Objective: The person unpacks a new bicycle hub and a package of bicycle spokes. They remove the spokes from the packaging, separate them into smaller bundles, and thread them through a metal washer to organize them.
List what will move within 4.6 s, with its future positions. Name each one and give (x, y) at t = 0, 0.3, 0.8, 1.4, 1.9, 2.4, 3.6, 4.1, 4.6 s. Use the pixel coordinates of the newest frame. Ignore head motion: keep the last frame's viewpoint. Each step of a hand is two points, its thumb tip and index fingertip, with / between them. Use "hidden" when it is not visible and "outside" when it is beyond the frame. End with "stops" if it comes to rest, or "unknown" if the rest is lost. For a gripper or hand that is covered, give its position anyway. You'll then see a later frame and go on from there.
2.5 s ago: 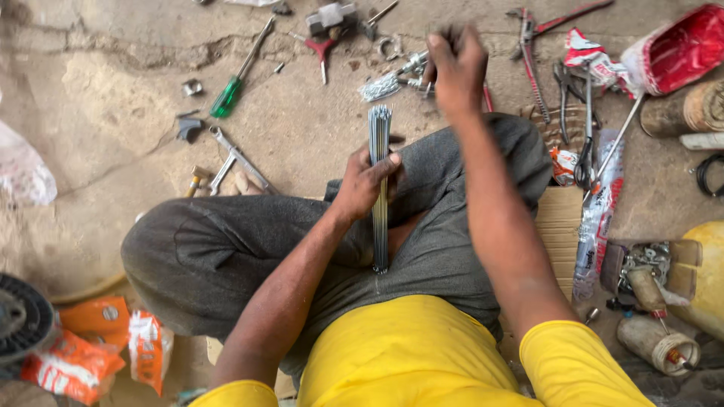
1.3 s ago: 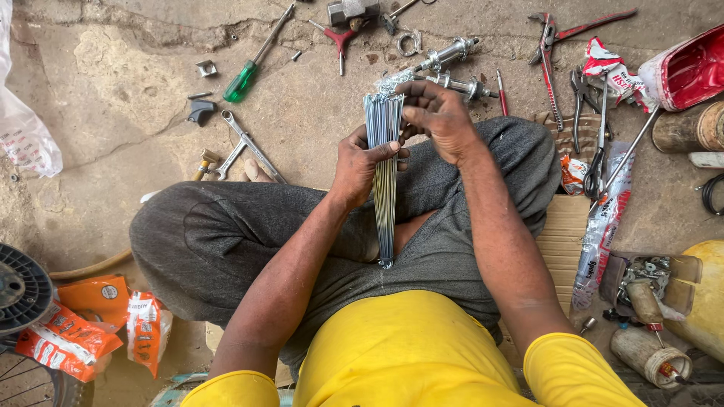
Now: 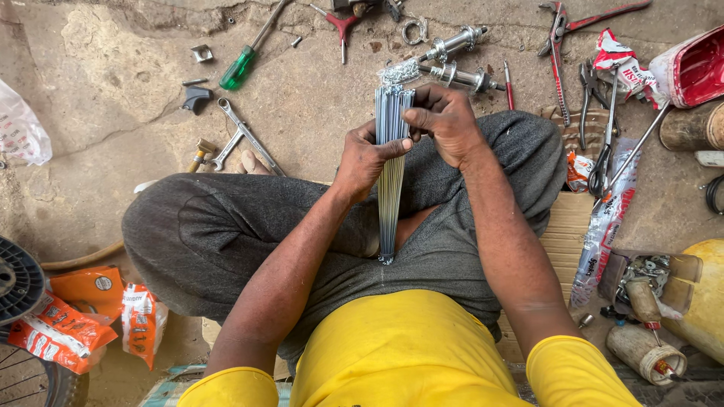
bundle of silver spokes: (390, 173) (390, 173) (387, 173) (381, 172) (382, 166) (384, 165) (389, 169) (376, 168) (377, 170)
single silver spoke: hidden (410, 162) (411, 162) (439, 129) (431, 139) (420, 136) (414, 119) (416, 131) (378, 153)
left hand: (410, 144)/(405, 132) (406, 143)/(400, 133) (403, 141)/(395, 134) (393, 139)/(385, 128) (395, 138)/(388, 126) (398, 136)/(394, 126) (410, 144)/(400, 129) (389, 127)/(384, 125) (385, 128)/(381, 123)
right hand: (411, 107)/(406, 102) (424, 103)/(420, 105) (424, 111)/(422, 105) (457, 73)/(459, 74) (461, 75)/(465, 78) (461, 69)/(453, 72) (426, 86)/(416, 81) (435, 82)/(433, 77) (401, 66)/(393, 57)

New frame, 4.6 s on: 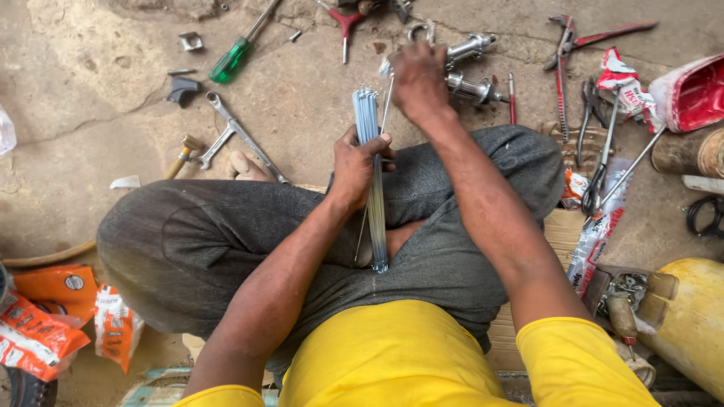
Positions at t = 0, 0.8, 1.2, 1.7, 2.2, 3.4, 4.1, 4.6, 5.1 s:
single silver spoke: (374, 164) (383, 165) (384, 166) (385, 175) (386, 183) (401, 151) (402, 156) hidden hidden
single silver spoke: hidden hidden hidden (414, 147) (418, 129) (458, 101) (433, 103) (427, 100) (380, 65)
small packet of spoke nipples: (388, 67) (437, 81) (421, 106) hidden hidden (401, 124) stops
left hand: (384, 138)/(379, 132) (392, 149)/(392, 140) (392, 150)/(394, 141) (396, 143)/(400, 137) (406, 149)/(402, 141) (399, 146)/(397, 135) (404, 150)/(398, 136) (395, 143)/(394, 132) (392, 140)/(375, 121)
right hand: (400, 72)/(392, 62) (435, 57)/(439, 57) (438, 78)/(433, 84) (455, 77)/(449, 76) (437, 82)/(441, 83) (494, 66)/(498, 64) (442, 82)/(441, 70) (428, 85)/(427, 75) (375, 100)/(388, 77)

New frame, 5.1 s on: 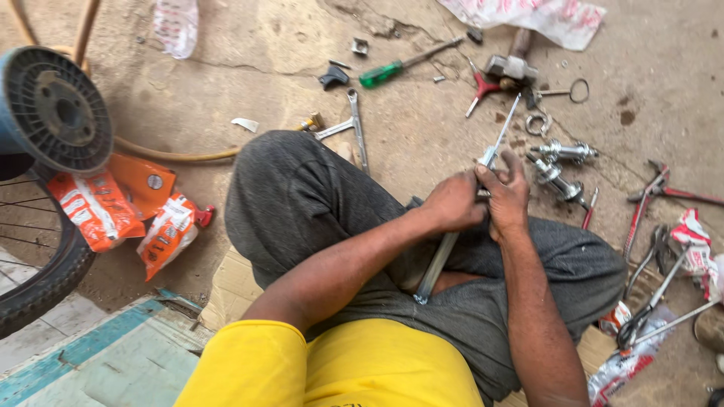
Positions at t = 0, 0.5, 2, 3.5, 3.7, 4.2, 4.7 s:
bundle of silver spokes: (455, 228) (462, 220) (453, 232) (465, 231) (466, 231) (470, 233) (474, 234)
single silver spoke: (498, 141) (504, 137) (496, 155) (602, 195) (605, 186) hidden hidden
left hand: (480, 205)/(472, 183) (274, 35)/(265, 11) (494, 179)/(495, 164) (480, 193)/(504, 177) (482, 194)/(507, 179) (502, 197)/(499, 199) (511, 199)/(507, 200)
right hand: (482, 166)/(498, 153) (495, 152)/(474, 155) (529, 154)/(515, 158) (709, 189)/(708, 180) (669, 178)/(668, 167) (500, 200)/(508, 201) (529, 180)/(528, 173)

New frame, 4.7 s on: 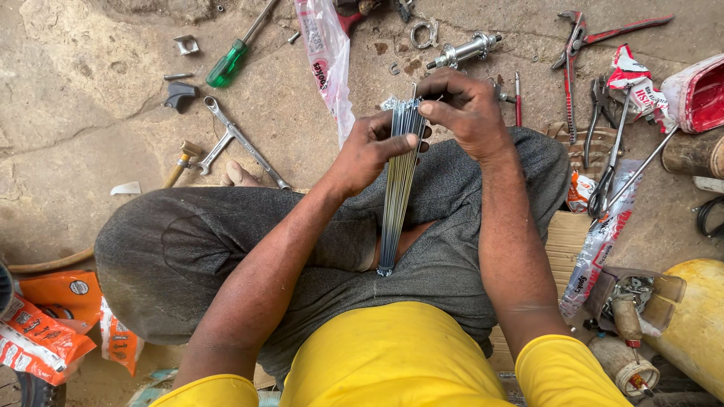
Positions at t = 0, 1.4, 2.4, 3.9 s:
left hand: (416, 134)/(418, 133) (419, 143)/(402, 123) (388, 135)/(405, 115) (410, 152)/(422, 150)
right hand: (425, 105)/(423, 95) (437, 88)/(429, 78) (558, 14)/(548, 15) (415, 122)/(413, 123)

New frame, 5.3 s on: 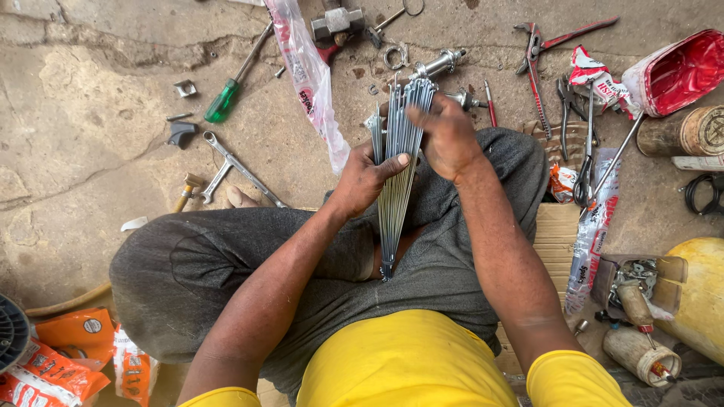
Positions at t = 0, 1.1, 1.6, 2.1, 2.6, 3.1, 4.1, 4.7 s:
smaller bunch of silver spokes: hidden hidden hidden hidden hidden (435, 141) (421, 145) (418, 146)
left hand: (405, 157)/(403, 155) (410, 160)/(415, 161) (411, 160)/(414, 161) (408, 161)/(410, 153) (420, 176)/(412, 162) (411, 159)/(413, 160) (405, 163)/(403, 160) (407, 165)/(399, 158)
right hand: (411, 109)/(405, 99) (404, 122)/(409, 104) (416, 97)/(414, 77) (422, 134)/(419, 122) (436, 115)/(433, 113) (440, 106)/(430, 105) (431, 108)/(417, 101) (408, 115)/(411, 110)

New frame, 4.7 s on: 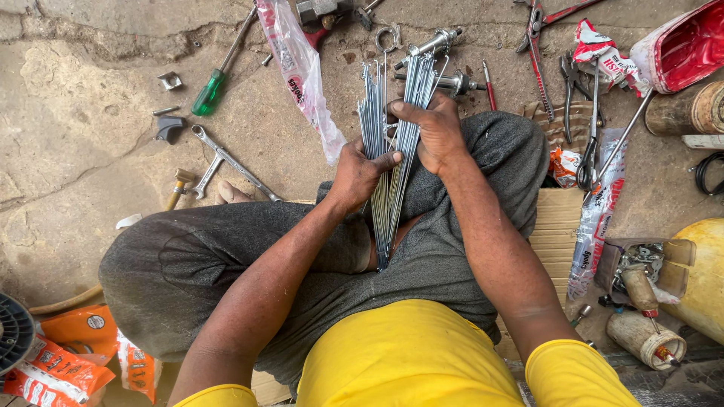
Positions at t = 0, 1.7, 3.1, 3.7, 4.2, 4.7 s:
bundle of silver spokes: (379, 170) (342, 140) (347, 133) (356, 138) (372, 107) (351, 70)
smaller bunch of silver spokes: (409, 136) (525, 32) (382, 50) (376, 27) stops
left hand: (399, 156)/(392, 148) (358, 125)/(360, 124) (354, 121)/(353, 103) (370, 115)/(376, 117) (377, 124)/(384, 119) (360, 87)/(362, 98)
right hand: (397, 103)/(401, 98) outside (374, 50)/(390, 25) (368, 70)/(364, 46) outside (389, 15)/(378, 14)

